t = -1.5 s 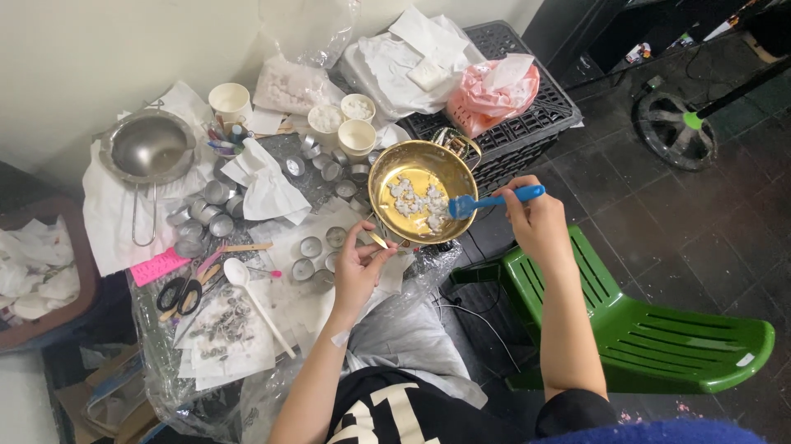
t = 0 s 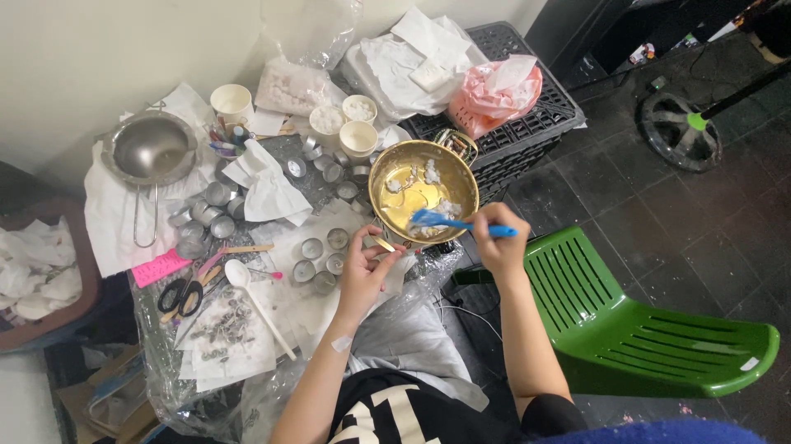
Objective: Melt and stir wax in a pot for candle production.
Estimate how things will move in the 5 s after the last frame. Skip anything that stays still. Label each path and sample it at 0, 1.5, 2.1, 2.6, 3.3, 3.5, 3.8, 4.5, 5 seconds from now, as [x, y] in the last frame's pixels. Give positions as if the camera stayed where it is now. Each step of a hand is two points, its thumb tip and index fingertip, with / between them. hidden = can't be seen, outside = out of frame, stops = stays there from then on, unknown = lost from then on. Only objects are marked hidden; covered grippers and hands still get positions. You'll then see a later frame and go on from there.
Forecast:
blue silicone spatula: [460, 224] [464, 224] [442, 215] stops
crumpled white paper towel: [267, 184] [267, 184] [267, 184] [267, 184] [267, 184] [267, 184] [267, 184] [267, 184] [261, 101]
metal tealight cup: hidden hidden hidden hidden [245, 269] [258, 288] [298, 312] stops
left hand: [395, 253]/[380, 232] [394, 253]/[377, 228] [239, 267]/[231, 251] [234, 246]/[208, 225] [242, 276]/[245, 272] [272, 299]/[267, 299] [318, 323]/[300, 316] [272, 235]/[265, 224] [242, 290]/[230, 276]
right hand: [483, 211]/[479, 216] [481, 211]/[478, 218] [470, 233]/[490, 218] [460, 310]/[488, 304] [291, 277]/[282, 259] [304, 288]/[298, 269] [323, 307]/[316, 291] [315, 280]/[322, 239] [280, 155]/[279, 116]

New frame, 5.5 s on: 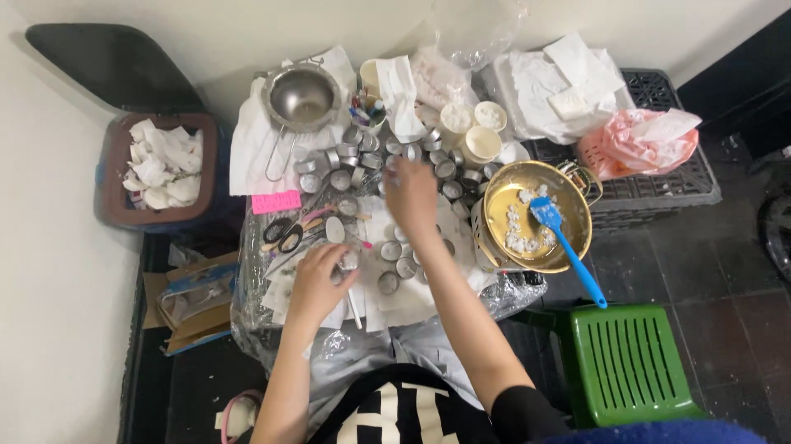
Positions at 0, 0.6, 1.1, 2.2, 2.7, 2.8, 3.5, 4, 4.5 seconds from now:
pink tweezers: hidden hidden hidden [374, 245] [440, 262] [430, 262] [419, 255] [412, 236] hidden
metal tealight cup: [347, 207] [349, 217] [358, 221] stops
metal tealight cup: [391, 250] [391, 250] [391, 250] [391, 250] [391, 250] [391, 250] [391, 250] [392, 226] [409, 184]
left hand: [356, 272]/[348, 246] [351, 224]/[336, 212] [317, 215]/[314, 210] [361, 244]/[365, 237] [390, 286]/[380, 265] [395, 297]/[382, 266] [389, 296]/[382, 270] stops
right hand: [388, 181]/[390, 168] [369, 268]/[372, 260] [372, 279]/[374, 272] [387, 267]/[388, 238] [434, 267]/[439, 255] [419, 264]/[422, 254] [409, 259]/[409, 253] [409, 238]/[408, 235] [416, 188]/[414, 185]

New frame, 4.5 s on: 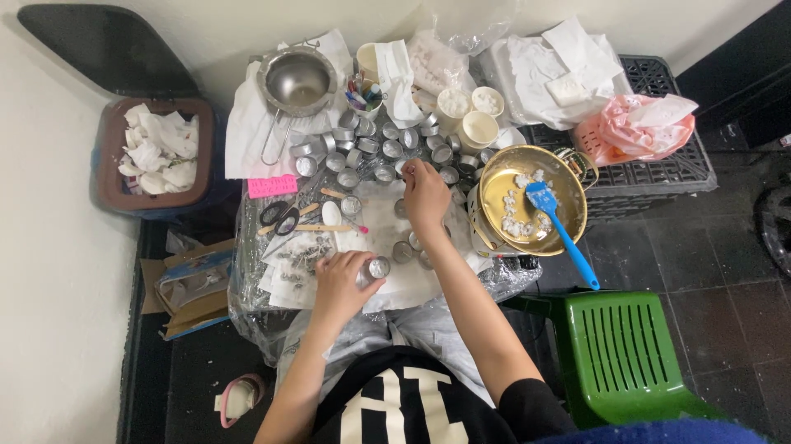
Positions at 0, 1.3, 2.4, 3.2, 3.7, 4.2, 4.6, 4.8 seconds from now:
pink tweezers: hidden [420, 189] [421, 245] [448, 276] [451, 259] [443, 247] [450, 260] [455, 260]
metal tealight cup: [402, 208] [416, 182] stops
metal tealight cup: [402, 252] [402, 252] [395, 224] [397, 197] stops
metal tealight cup: [418, 236] [418, 236] [418, 236] [418, 236] [417, 233] [402, 224] stops
metal tealight cup: [440, 231] [440, 231] [440, 231] [440, 231] [442, 224] [444, 219] [444, 219] [450, 214]
metal tealight cup: [428, 256] [428, 256] [428, 256] [428, 256] [434, 242] [434, 235] [432, 236] [436, 229]
right hand: [410, 171]/[408, 169] [420, 188]/[419, 183] [410, 246]/[415, 240] [444, 277]/[447, 270] [443, 261]/[445, 255] [432, 243]/[435, 238] [444, 263]/[448, 257] [444, 256]/[446, 252]

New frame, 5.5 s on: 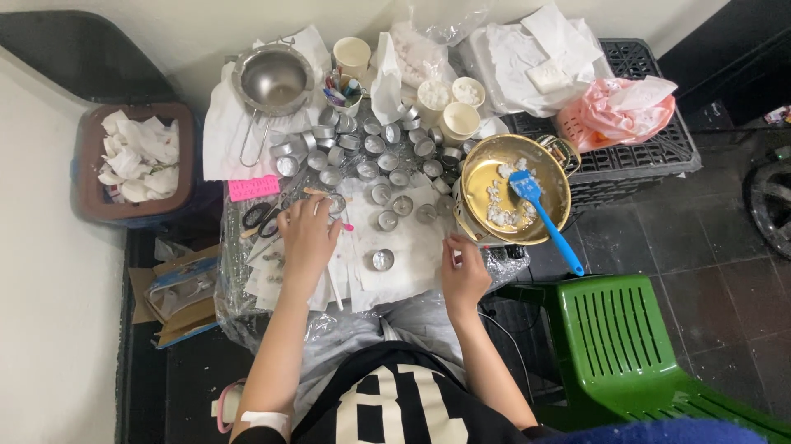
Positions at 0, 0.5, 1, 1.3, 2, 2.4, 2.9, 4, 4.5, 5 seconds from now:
pink tweezers: [454, 252] [442, 235] [433, 242] [422, 252] [423, 258] [427, 260] [436, 265] [443, 275] stops
metal tealight cup: [335, 203] [339, 205] [339, 206] [351, 215] [378, 248] stops
metal tealight cup: hidden hidden [315, 159] [315, 159] [315, 166] [363, 230] [407, 241] [413, 244] stops
metal tealight cup: hidden hidden hidden hidden hidden [335, 156] [335, 156] [365, 204] [368, 230] [368, 230]
metal tealight cup: [445, 205] [417, 189] stops
left hand: [340, 223]/[328, 202] [340, 220]/[332, 204] [338, 218]/[332, 210] [350, 221]/[345, 212] [330, 194]/[327, 185] [352, 244]/[365, 227] [402, 255]/[401, 248] [370, 216]/[354, 211] [334, 189]/[328, 176] [301, 177]/[299, 160]
right hand: [445, 243]/[451, 244] [436, 225]/[440, 224] [426, 232]/[431, 233] [418, 252]/[424, 249] [421, 258]/[425, 254] [424, 262]/[425, 256] [433, 266]/[436, 259] [438, 271]/[438, 267] stops

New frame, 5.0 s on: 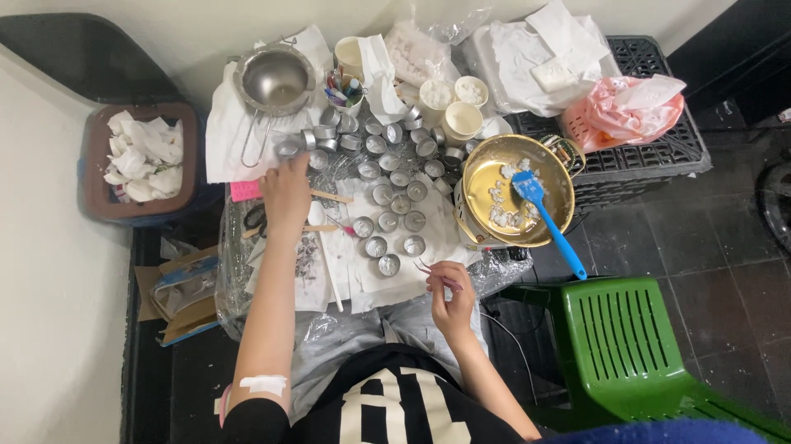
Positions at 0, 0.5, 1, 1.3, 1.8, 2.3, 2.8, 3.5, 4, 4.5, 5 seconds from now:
pink tweezers: [441, 277] [442, 273] [443, 272] [443, 270] [416, 247] [417, 234] [400, 238] [432, 257] [416, 261] [423, 263] [429, 262]
metal tealight cup: [363, 227] [363, 227] [363, 227] [363, 227] [363, 227] [363, 227] [363, 227] [365, 241] stops
metal tealight cup: [297, 172] [309, 176] [369, 209] [368, 219] [371, 218] [382, 232] [382, 232] [397, 236] stops
metal tealight cup: [319, 159] [317, 163] hidden hidden hidden hidden [359, 213] [370, 219] [377, 224] stops
left hand: [302, 177]/[299, 160] [319, 179]/[308, 168] [355, 216]/[361, 206] [360, 225]/[365, 223] [357, 220]/[364, 214] [371, 228]/[380, 225] [348, 222]/[356, 220] [374, 256]/[365, 225] [382, 250]/[372, 225] [374, 249]/[369, 229] [330, 167]/[320, 128]
right hand: [434, 273]/[434, 272] [437, 270]/[437, 267] [437, 271]/[438, 268] [437, 270]/[437, 265] [403, 241]/[406, 234] [407, 230]/[410, 224] [391, 238]/[396, 233] [422, 256]/[427, 251] [409, 264]/[413, 258] [414, 264]/[417, 259] [419, 260]/[421, 257]

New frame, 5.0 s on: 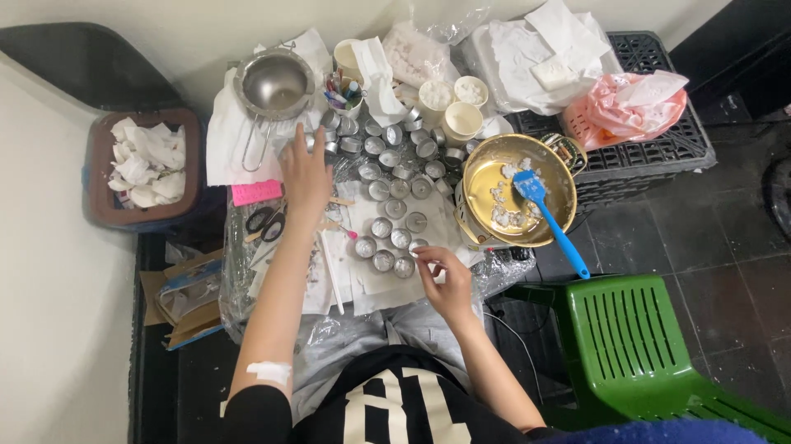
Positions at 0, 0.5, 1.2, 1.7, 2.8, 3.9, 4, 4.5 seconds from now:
pink tweezers: [429, 260] [421, 261] [425, 246] [457, 267] [445, 265] [433, 265] stops
metal tealight cup: [309, 141] [312, 143] [388, 210] [360, 210] [361, 215] [357, 212] [355, 213] hidden
metal tealight cup: [330, 147] [329, 157] [403, 229] [441, 252] [435, 247] [427, 250] stops
left hand: [330, 166]/[318, 128] [322, 156]/[317, 154] [384, 223]/[396, 211] [351, 223]/[353, 210] [371, 254]/[367, 226] [385, 251]/[385, 237] [383, 251]/[383, 235] [384, 239]/[384, 214]
right hand: [419, 259]/[421, 255] [413, 262]/[416, 258] [408, 245]/[418, 227] [446, 259]/[454, 261] [430, 265]/[444, 274] [421, 262]/[426, 261] [422, 263]/[426, 259] [421, 268]/[421, 256]

